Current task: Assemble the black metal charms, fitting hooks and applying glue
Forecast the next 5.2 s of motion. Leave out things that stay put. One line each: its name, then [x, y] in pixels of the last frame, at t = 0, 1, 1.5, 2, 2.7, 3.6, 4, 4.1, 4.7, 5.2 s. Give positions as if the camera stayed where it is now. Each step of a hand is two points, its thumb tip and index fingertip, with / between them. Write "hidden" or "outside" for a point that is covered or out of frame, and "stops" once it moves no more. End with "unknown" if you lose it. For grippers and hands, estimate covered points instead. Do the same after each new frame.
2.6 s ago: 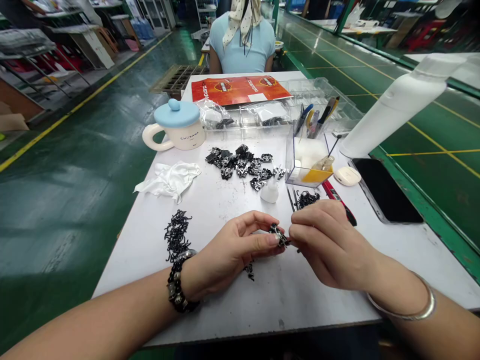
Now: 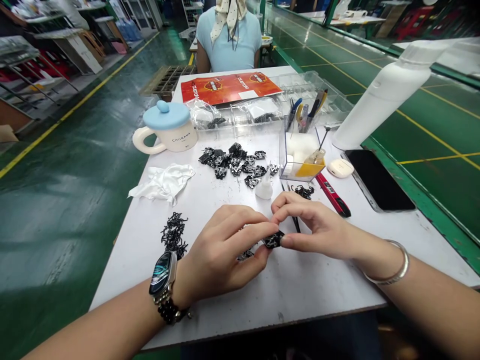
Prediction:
black and silver metal charm: [274, 239] [271, 237] [268, 237] [266, 235] [269, 240] [269, 240] [267, 237] [267, 237] [267, 237] [263, 234]
small translucent glue bottle: [264, 187] [264, 187] [264, 187] [280, 182] [342, 203] [344, 203] [332, 211] [331, 211] [272, 185] [267, 187]
left hand: [261, 247]/[291, 231] [279, 250]/[272, 242] [271, 238]/[261, 234] [269, 237]/[259, 231] [269, 241]/[261, 238] [269, 240]/[262, 237] [269, 239]/[260, 235] [269, 239]/[260, 235] [267, 239]/[259, 233] [267, 235]/[256, 230]
right hand: [279, 243]/[273, 232] [274, 237]/[280, 236] [280, 194]/[287, 181] [279, 183]/[291, 183] [336, 207]/[345, 205] [339, 204]/[345, 203] [326, 218]/[337, 215] [324, 220]/[336, 216] [275, 191]/[283, 181] [323, 143]/[324, 125]

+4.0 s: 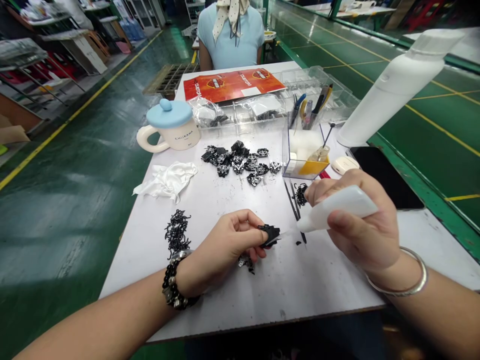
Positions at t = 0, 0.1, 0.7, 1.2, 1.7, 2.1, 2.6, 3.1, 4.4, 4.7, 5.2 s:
small translucent glue bottle: [336, 209] [335, 209] [274, 183] [270, 185] stops
thin black applicator stick: [325, 140] [325, 140] [325, 140] [325, 143] [400, 114] [292, 198] [292, 199] [298, 205] [349, 138] [320, 193] [299, 202]
right hand: [330, 216]/[341, 213] [327, 217]/[340, 214] [277, 189]/[285, 178] [327, 140]/[329, 121] [403, 113]/[460, 97] [310, 180]/[335, 168] [314, 181]/[339, 169] [307, 193]/[330, 177] [393, 124]/[410, 122] [364, 153]/[386, 154] [318, 177]/[336, 177]

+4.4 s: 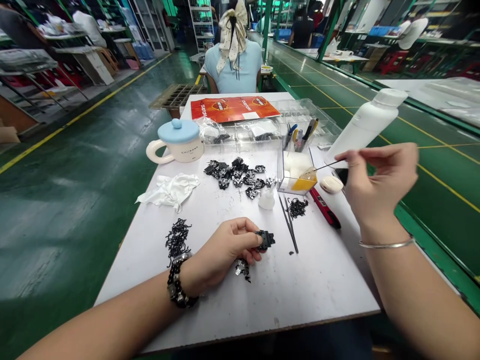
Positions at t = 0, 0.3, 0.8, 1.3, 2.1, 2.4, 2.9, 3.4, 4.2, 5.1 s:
thin black applicator stick: [330, 164] [308, 206] [292, 213] [287, 209] [375, 166] [364, 162] [340, 166] [329, 166] [318, 166] [318, 166]
right hand: [361, 156]/[371, 156] [339, 177]/[354, 178] [307, 194]/[320, 194] [307, 192]/[319, 192] [450, 150]/[473, 166] [408, 159]/[424, 168] [370, 160]/[379, 164] [343, 169]/[343, 163] [356, 168]/[339, 159] [340, 182]/[341, 153]

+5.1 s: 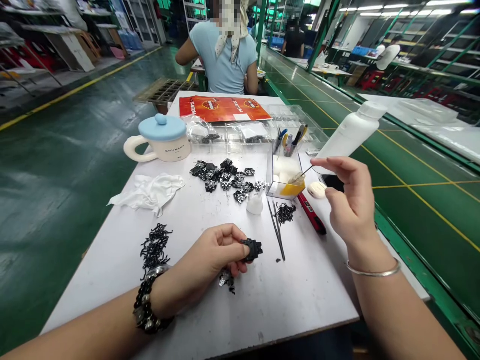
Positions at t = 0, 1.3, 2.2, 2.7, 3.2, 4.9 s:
black and silver metal charm: [252, 250] [251, 245] [245, 236] [248, 240] [252, 247] hidden
left hand: [252, 251]/[244, 245] [254, 251]/[246, 243] [246, 241]/[241, 237] [245, 247]/[245, 240] [253, 246]/[248, 244] [221, 201]/[220, 187]
right hand: [327, 190]/[329, 161] [255, 259]/[253, 237] [250, 249]/[247, 233] [255, 251]/[251, 237] [255, 259]/[252, 237] [371, 162]/[369, 168]

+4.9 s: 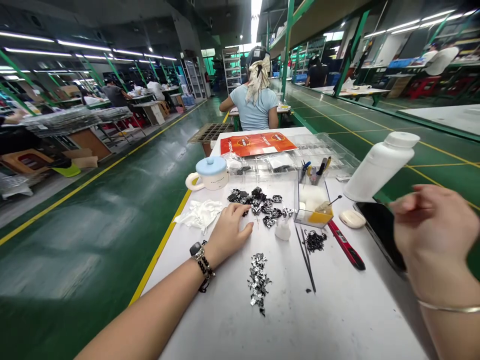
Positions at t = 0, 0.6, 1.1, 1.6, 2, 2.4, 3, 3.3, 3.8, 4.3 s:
small translucent glue bottle: [283, 230] [285, 228] [289, 228] [316, 218] [349, 242] [338, 260] [328, 260] [334, 258] [329, 257] [336, 252]
black and silver metal charm: [245, 212] [245, 223] [259, 239] [264, 240] [271, 255] [278, 264] stops
left hand: [254, 223]/[253, 211] [251, 228]/[247, 223] [265, 246]/[263, 234] [269, 251]/[269, 235] [280, 267]/[279, 251] [287, 276]/[283, 259] stops
right hand: [401, 193]/[401, 198] [288, 236]/[292, 221] [287, 231]/[298, 233] [317, 218]/[325, 226] [354, 248]/[348, 236] [338, 268]/[335, 255] [327, 266]/[327, 256] [334, 264]/[333, 254] [331, 262]/[328, 255] [337, 251]/[337, 248]

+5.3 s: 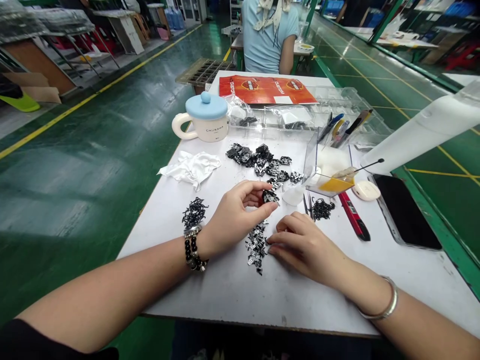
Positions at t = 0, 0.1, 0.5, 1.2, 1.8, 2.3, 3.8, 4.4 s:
black and silver metal charm: [270, 197] [271, 197] [278, 205] [288, 219] [288, 219] [290, 225] [293, 232] [293, 233]
tiny silver metal fitting: [266, 247] [267, 247] [295, 215] [300, 215] [303, 219] [298, 225] [300, 232] [299, 234]
left hand: [279, 205]/[274, 189] [279, 206]/[274, 189] [287, 219]/[282, 196] [295, 232]/[297, 210] [295, 234]/[296, 209] [298, 241]/[304, 213] [295, 253]/[292, 222] [295, 253]/[293, 223]
right hand: [274, 246]/[269, 244] [272, 245]/[269, 243] [298, 220]/[298, 222] [304, 222]/[303, 217] [309, 226]/[307, 218] [300, 230]/[300, 225] [307, 234]/[306, 238] [306, 236]/[305, 240]

